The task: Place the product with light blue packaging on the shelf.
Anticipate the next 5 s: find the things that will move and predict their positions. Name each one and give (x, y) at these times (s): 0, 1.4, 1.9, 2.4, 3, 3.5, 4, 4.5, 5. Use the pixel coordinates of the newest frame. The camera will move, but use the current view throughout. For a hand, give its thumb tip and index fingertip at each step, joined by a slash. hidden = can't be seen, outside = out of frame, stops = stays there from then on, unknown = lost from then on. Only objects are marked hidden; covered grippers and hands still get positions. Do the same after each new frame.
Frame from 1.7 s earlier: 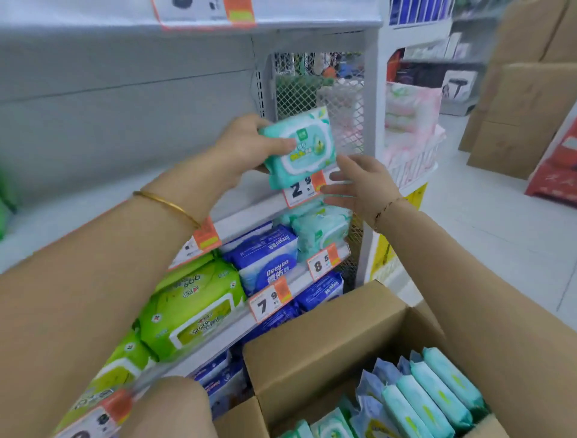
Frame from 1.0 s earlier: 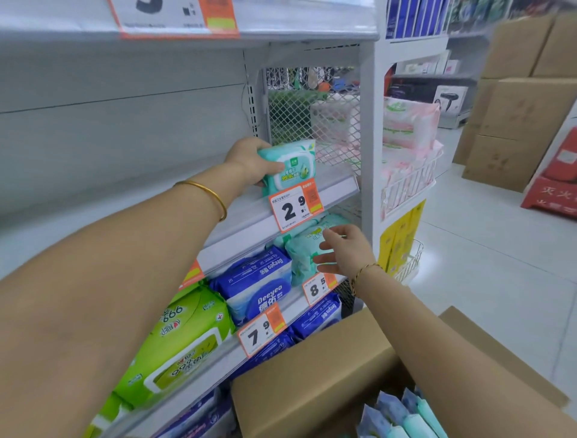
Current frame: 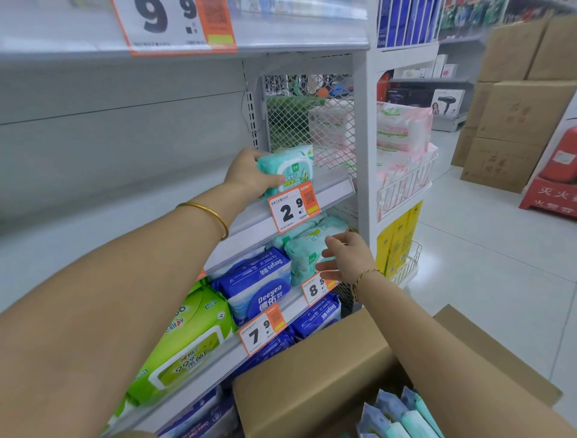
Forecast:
teal wipes pack with white lid: outside outside outside (324, 404) (236, 125) (264, 159) (261, 169) stops
left hand: (284, 181)/(265, 161) outside/(304, 435) outside/(302, 436) (320, 377)/(320, 360) (241, 130)/(217, 120) (263, 170)/(268, 165) (240, 168)/(225, 136) outside/(304, 424) outside/(296, 424)
right hand: (326, 236)/(329, 237) outside outside (349, 375)/(337, 357) (305, 180)/(317, 163) (295, 179)/(291, 150) (316, 202)/(312, 165) outside outside

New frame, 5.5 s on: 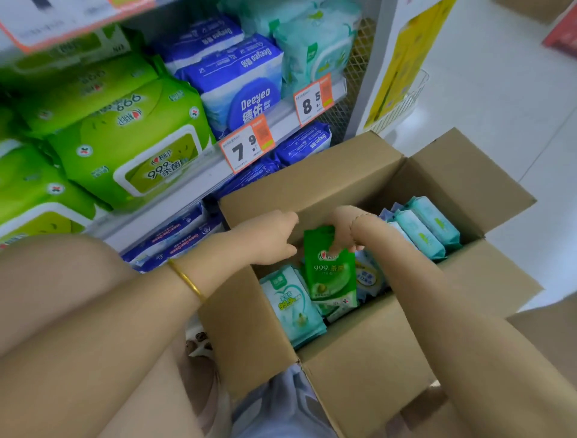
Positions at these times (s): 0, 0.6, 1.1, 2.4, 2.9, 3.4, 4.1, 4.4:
green flat wipes packet: (330, 271) outside hidden hidden hidden hidden hidden hidden
left hand: (297, 247)/(295, 221) outside unknown
right hand: (329, 255)/(333, 241) outside unknown

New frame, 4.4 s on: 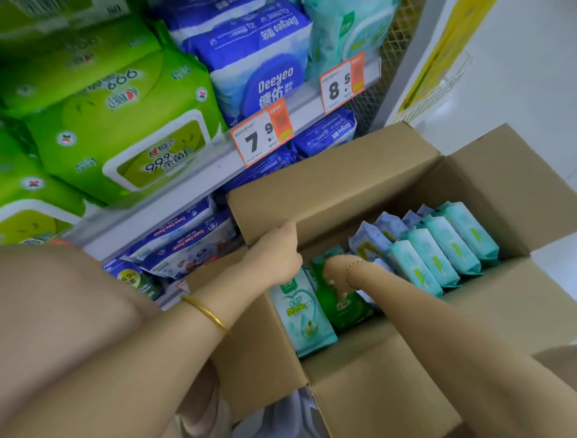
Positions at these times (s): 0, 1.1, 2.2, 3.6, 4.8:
green flat wipes packet: hidden hidden hidden (339, 307) (328, 255)

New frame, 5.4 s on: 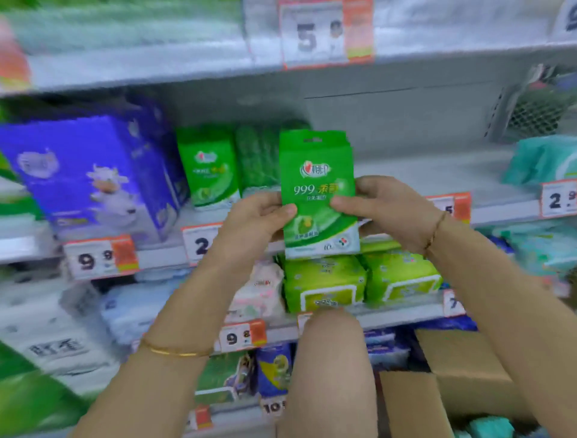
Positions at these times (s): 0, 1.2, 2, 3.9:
green flat wipes packet: (318, 194) (204, 171) (205, 170) hidden
left hand: (293, 213)/(304, 207) (193, 196)/(201, 180) (197, 197)/(198, 180) (461, 391)/(466, 378)
right hand: (330, 204)/(326, 202) (218, 186)/(236, 170) (216, 192)/(234, 173) outside

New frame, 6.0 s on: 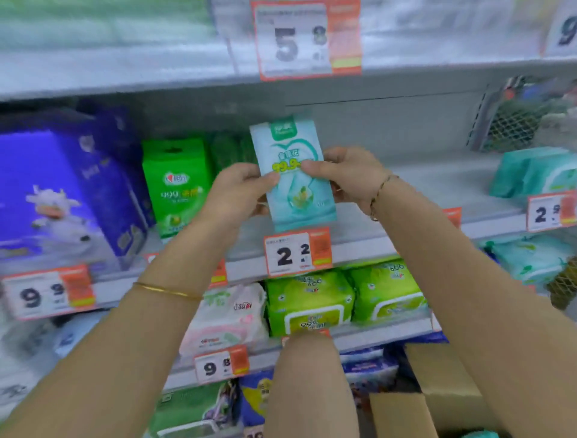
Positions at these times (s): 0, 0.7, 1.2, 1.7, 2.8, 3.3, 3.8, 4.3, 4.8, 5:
light blue flat wipes packet: (293, 173) (277, 165) (276, 164) (273, 165) (273, 165) (273, 165) (273, 165) hidden hidden hidden
light blue flat wipes packet: hidden hidden hidden hidden outside (491, 420) (324, 188) (283, 167) (277, 165) (273, 174)
left hand: (277, 178)/(282, 182) (256, 178)/(259, 178) (255, 173)/(253, 183) (260, 171)/(243, 178) (453, 398)/(454, 394) (462, 390)/(445, 376) (305, 188)/(309, 197) (257, 183)/(264, 178) (254, 182)/(255, 176) (265, 177)/(249, 156)
right hand: (301, 169)/(302, 171) (285, 167)/(297, 164) (283, 168)/(295, 168) (288, 166)/(304, 164) outside (497, 425)/(493, 420) (331, 191)/(330, 191) (287, 179)/(298, 175) (281, 177)/(296, 175) (290, 174)/(307, 163)

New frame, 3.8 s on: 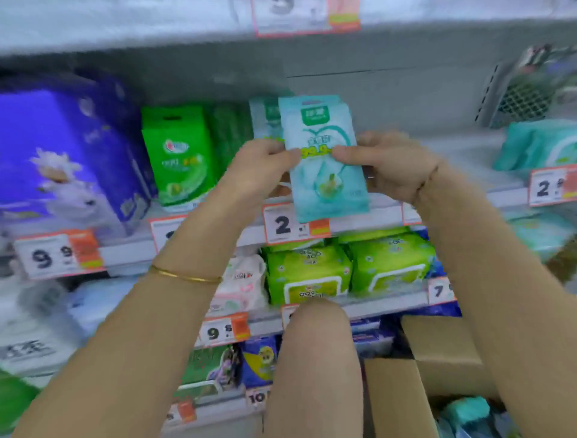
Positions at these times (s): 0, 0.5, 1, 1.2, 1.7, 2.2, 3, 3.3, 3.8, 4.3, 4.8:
light blue flat wipes packet: (324, 158) (283, 139) (277, 137) (274, 143) stops
light blue flat wipes packet: hidden hidden hidden hidden hidden (477, 416) (477, 416) (477, 416) (477, 416) (475, 422) (521, 380)
left hand: (302, 155)/(306, 164) (257, 155)/(264, 150) (254, 153)/(255, 148) (264, 147)/(249, 125) (446, 347)/(454, 341) (442, 363)/(447, 359) (445, 368)/(453, 362) (440, 365)/(448, 360) (437, 371)/(446, 367) (438, 372)/(445, 365) (454, 373)/(452, 356)
right hand: (329, 158)/(327, 158) (287, 151)/(298, 146) (282, 149)/(297, 147) (290, 145)/(307, 135) (482, 387)/(487, 387) outside/(460, 437) outside/(440, 424) outside outside/(446, 432) outside/(447, 436) (475, 398)/(467, 387)

